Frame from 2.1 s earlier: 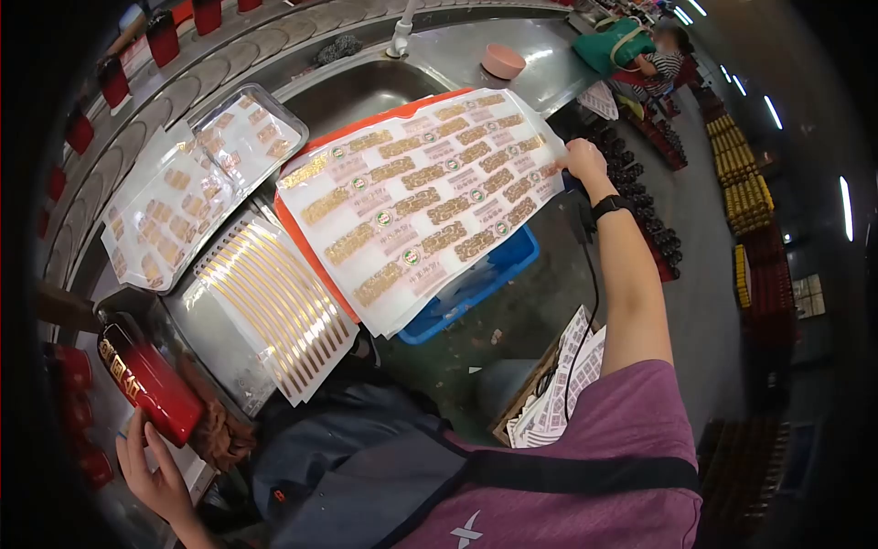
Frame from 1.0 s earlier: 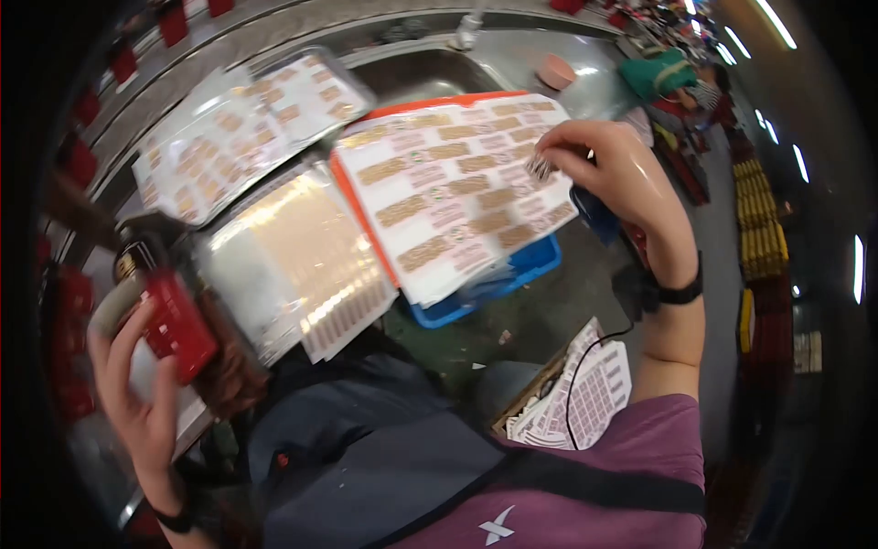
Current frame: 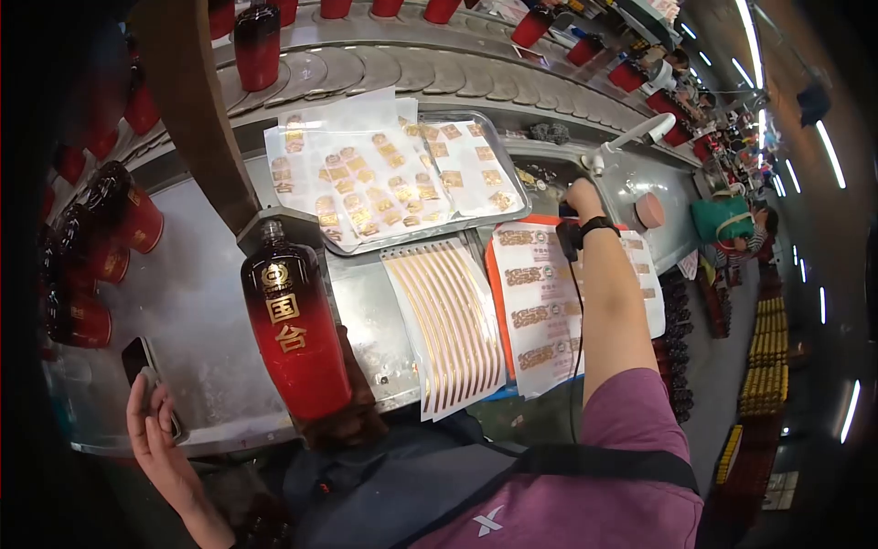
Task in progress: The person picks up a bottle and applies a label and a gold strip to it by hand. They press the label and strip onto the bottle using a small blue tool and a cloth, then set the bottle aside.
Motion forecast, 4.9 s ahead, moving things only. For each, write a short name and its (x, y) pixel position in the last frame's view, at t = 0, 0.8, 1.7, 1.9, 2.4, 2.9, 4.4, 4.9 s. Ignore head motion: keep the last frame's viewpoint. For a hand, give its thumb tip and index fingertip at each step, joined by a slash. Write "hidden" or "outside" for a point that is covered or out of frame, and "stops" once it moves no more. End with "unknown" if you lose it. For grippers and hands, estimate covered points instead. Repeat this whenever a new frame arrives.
gold decal strip with green emblem: (444, 335) (354, 393) (318, 354) (317, 353) (317, 347) (317, 348) (307, 350) (300, 350)
small blue squeegee: (584, 353) (486, 480) (430, 392) (428, 391) (426, 388) (423, 386) (392, 392) (390, 391)
left hand: (145, 414)/(136, 379) (380, 437)/(380, 366) (251, 368)/(253, 371) (251, 364)/(255, 365) (251, 363)/(255, 364) (251, 362)/(254, 363) (299, 362)/(254, 298) (298, 360)/(255, 298)
right hand: (562, 193)/(570, 191) (418, 410)/(408, 399) (382, 345)/(384, 347) (380, 343)/(382, 344) unknown

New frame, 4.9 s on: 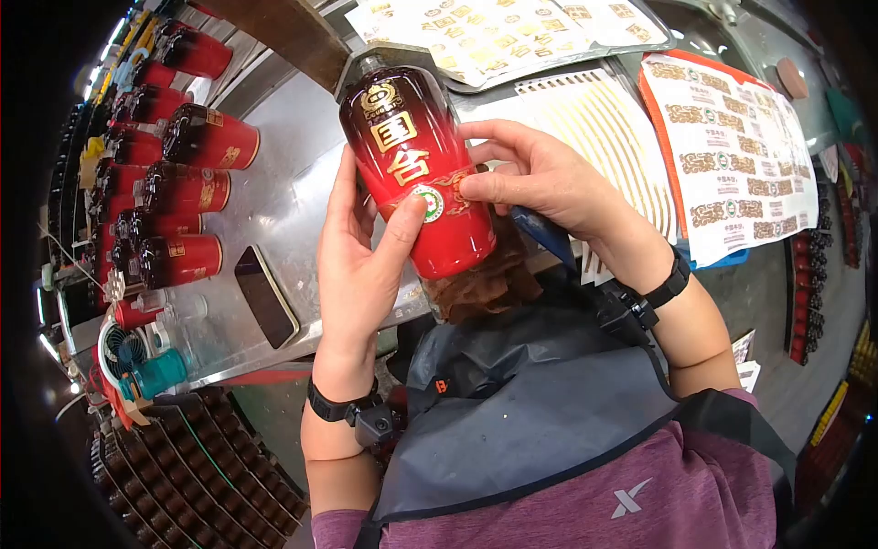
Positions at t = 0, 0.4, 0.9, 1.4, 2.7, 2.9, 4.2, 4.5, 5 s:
small blue squeegee: (545, 235) (543, 231) (542, 232) (542, 234) (543, 233) (546, 229) (527, 171) (524, 167) (525, 158)
left hand: (418, 200)/(360, 146) (393, 189)/(358, 145) (415, 197)/(359, 144) (479, 255)/(341, 144) (414, 194)/(375, 147) (413, 192)/(377, 148) (400, 198)/(386, 158) (398, 195)/(387, 153) (408, 199)/(385, 150)
right hand: (461, 185)/(453, 144) (463, 185)/(454, 142) (461, 185)/(454, 140) (459, 185)/(453, 141) (467, 179)/(456, 148) (472, 168)/(458, 147) (515, 169)/(512, 153) (519, 163)/(515, 154) (515, 159)/(511, 146)

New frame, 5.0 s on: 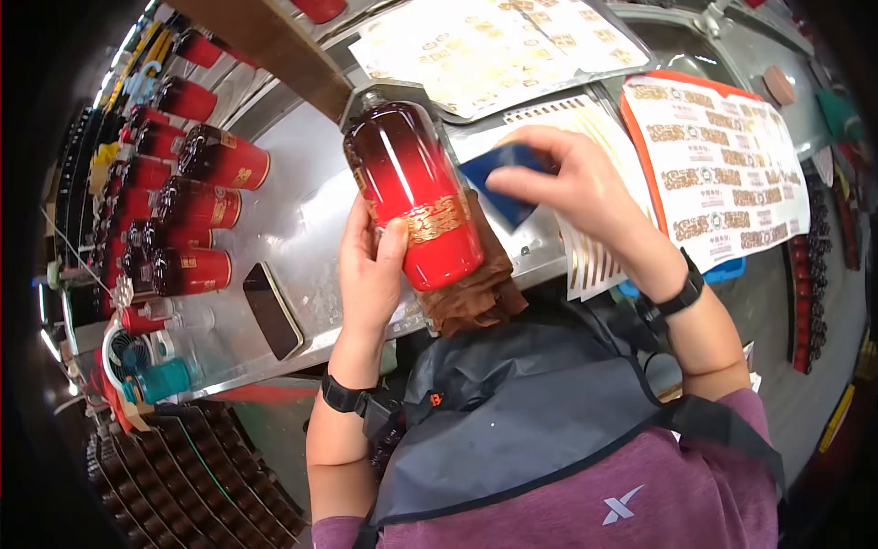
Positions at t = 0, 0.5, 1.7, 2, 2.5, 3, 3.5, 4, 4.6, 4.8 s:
red and black bottle with gold lettering: (410, 192) (408, 193) (400, 199) (399, 199) (398, 199) (388, 207) (365, 225) (365, 227) (387, 208) (390, 208)
gold decal strip with green emblem: (432, 220) (414, 227) (420, 221) (419, 223) (417, 225) (408, 228) (396, 233) (394, 240) (389, 240) (406, 230)
small blue squeegee: (505, 183) (461, 275) (528, 203) (517, 208) (505, 205) (376, 160) (351, 192) (351, 197) (341, 139) (343, 139)
left hand: (404, 220)/(384, 176) (452, 264)/(343, 183) (384, 225)/(374, 180) (386, 231)/(372, 181) (392, 241)/(370, 184) (423, 275)/(356, 203) (414, 276)/(350, 209) (394, 267)/(355, 221) (371, 241)/(363, 247) (377, 232)/(378, 232)
right hand: (496, 183)/(494, 172) (504, 267)/(454, 270) (526, 217)/(519, 191) (515, 222)/(509, 198) (499, 207)/(490, 174) (361, 154)/(344, 130) (336, 195)/(328, 180) (333, 198)/(327, 184) (314, 124)/(308, 109) (315, 124)/(312, 109)

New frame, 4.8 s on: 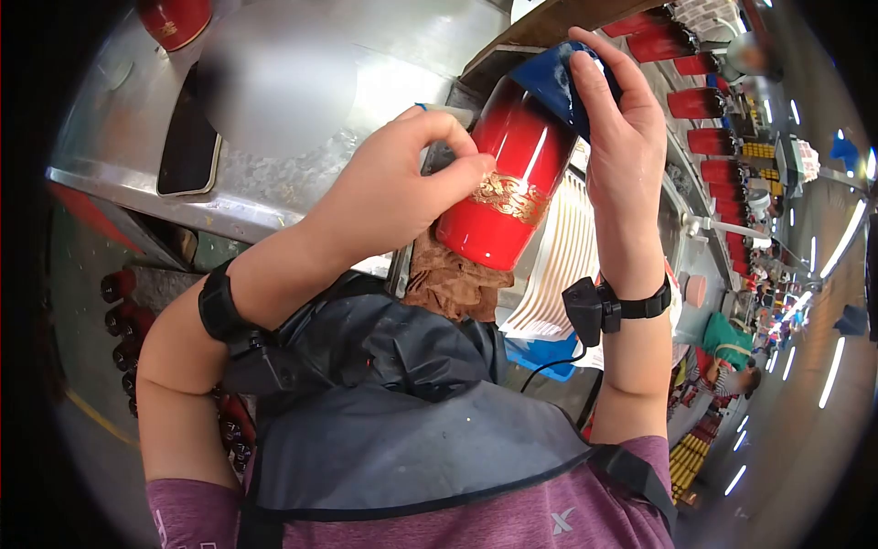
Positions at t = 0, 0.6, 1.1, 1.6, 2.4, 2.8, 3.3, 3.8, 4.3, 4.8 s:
gold decal strip with green emblem: (509, 198) (514, 195) (520, 200) (512, 197) (514, 197) (522, 202) (530, 199) (531, 194) (518, 198) (516, 192)
small blue squeegee: (561, 86) (559, 86) (560, 86) (623, 153) (583, 213) (586, 244) (521, 234) (531, 220) (554, 263) (517, 231)
left hand: (481, 171)/(466, 166) (520, 196)/(502, 141) (511, 174)/(501, 140) (492, 233)/(465, 126) (489, 187)/(476, 127) (486, 271)/(483, 115) (482, 253)/(490, 115) (480, 252)/(491, 113) (465, 247)/(487, 108) (483, 250)/(519, 119)
right hand: (579, 59)/(571, 39) (582, 60)/(572, 41) (583, 60)/(573, 41) (624, 152)/(636, 110) (576, 219)/(585, 195) (579, 249)/(579, 207) (544, 273)/(530, 224) (559, 268)/(541, 210) (571, 287)/(558, 248) (546, 271)/(535, 222)

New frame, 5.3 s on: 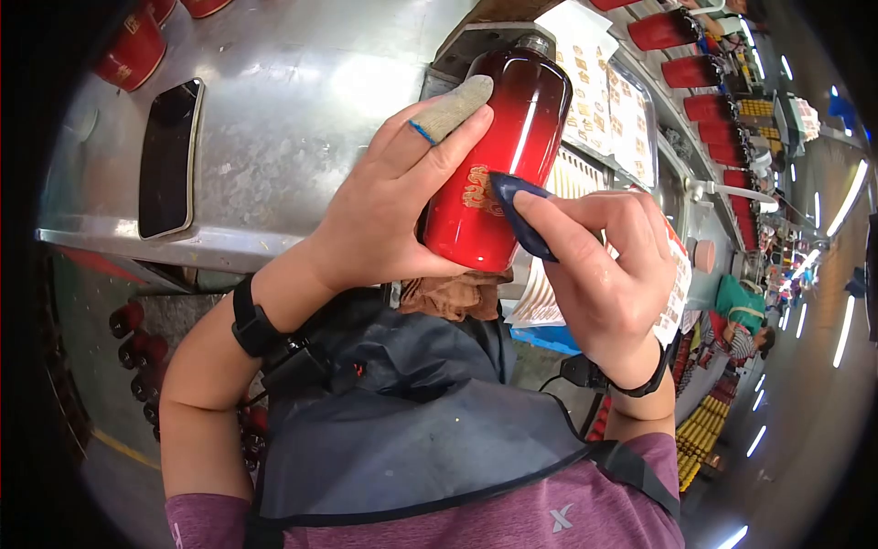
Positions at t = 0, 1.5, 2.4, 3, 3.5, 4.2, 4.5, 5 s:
small blue squeegee: (521, 210) (510, 217) (497, 262) (515, 228) (515, 240) (539, 260) (518, 218) (496, 229)
left hand: (472, 253)/(500, 112) (456, 253)/(473, 104) (463, 260)/(457, 106) (470, 253)/(480, 101) (464, 250)/(473, 107) (461, 255)/(462, 102) (460, 255)/(461, 103) unknown
right hand: (558, 253)/(539, 202) (537, 273)/(520, 219) (534, 280)/(514, 246) (545, 261)/(531, 216) (551, 276)/(530, 230) (561, 284)/(550, 249) (547, 262)/(532, 209) (542, 260)/(525, 209)

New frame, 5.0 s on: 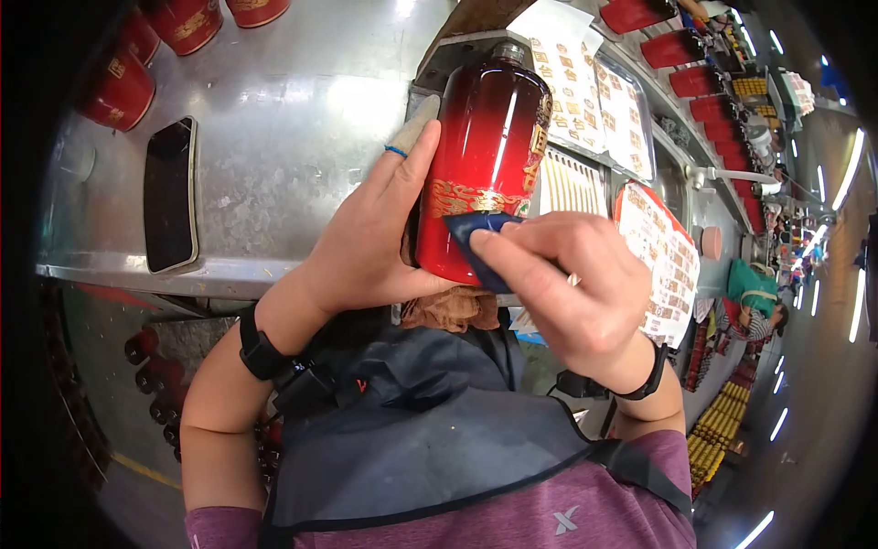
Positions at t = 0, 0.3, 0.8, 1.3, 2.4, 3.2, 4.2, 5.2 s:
gold decal strip with green emblem: (461, 203) (459, 204) (485, 206) (491, 207) (492, 208) (496, 209) (494, 208) (475, 214)
small blue squeegee: (480, 244) (498, 221) (552, 247) (505, 249) (485, 274) (489, 291) (495, 259) (552, 231)
right hand: (530, 271)/(505, 223) (536, 267)/(516, 219) (579, 269)/(562, 234) (535, 281)/(519, 240) (526, 304)/(495, 264) (518, 313)/(489, 281) (524, 286)/(500, 250) (547, 235)/(552, 218)

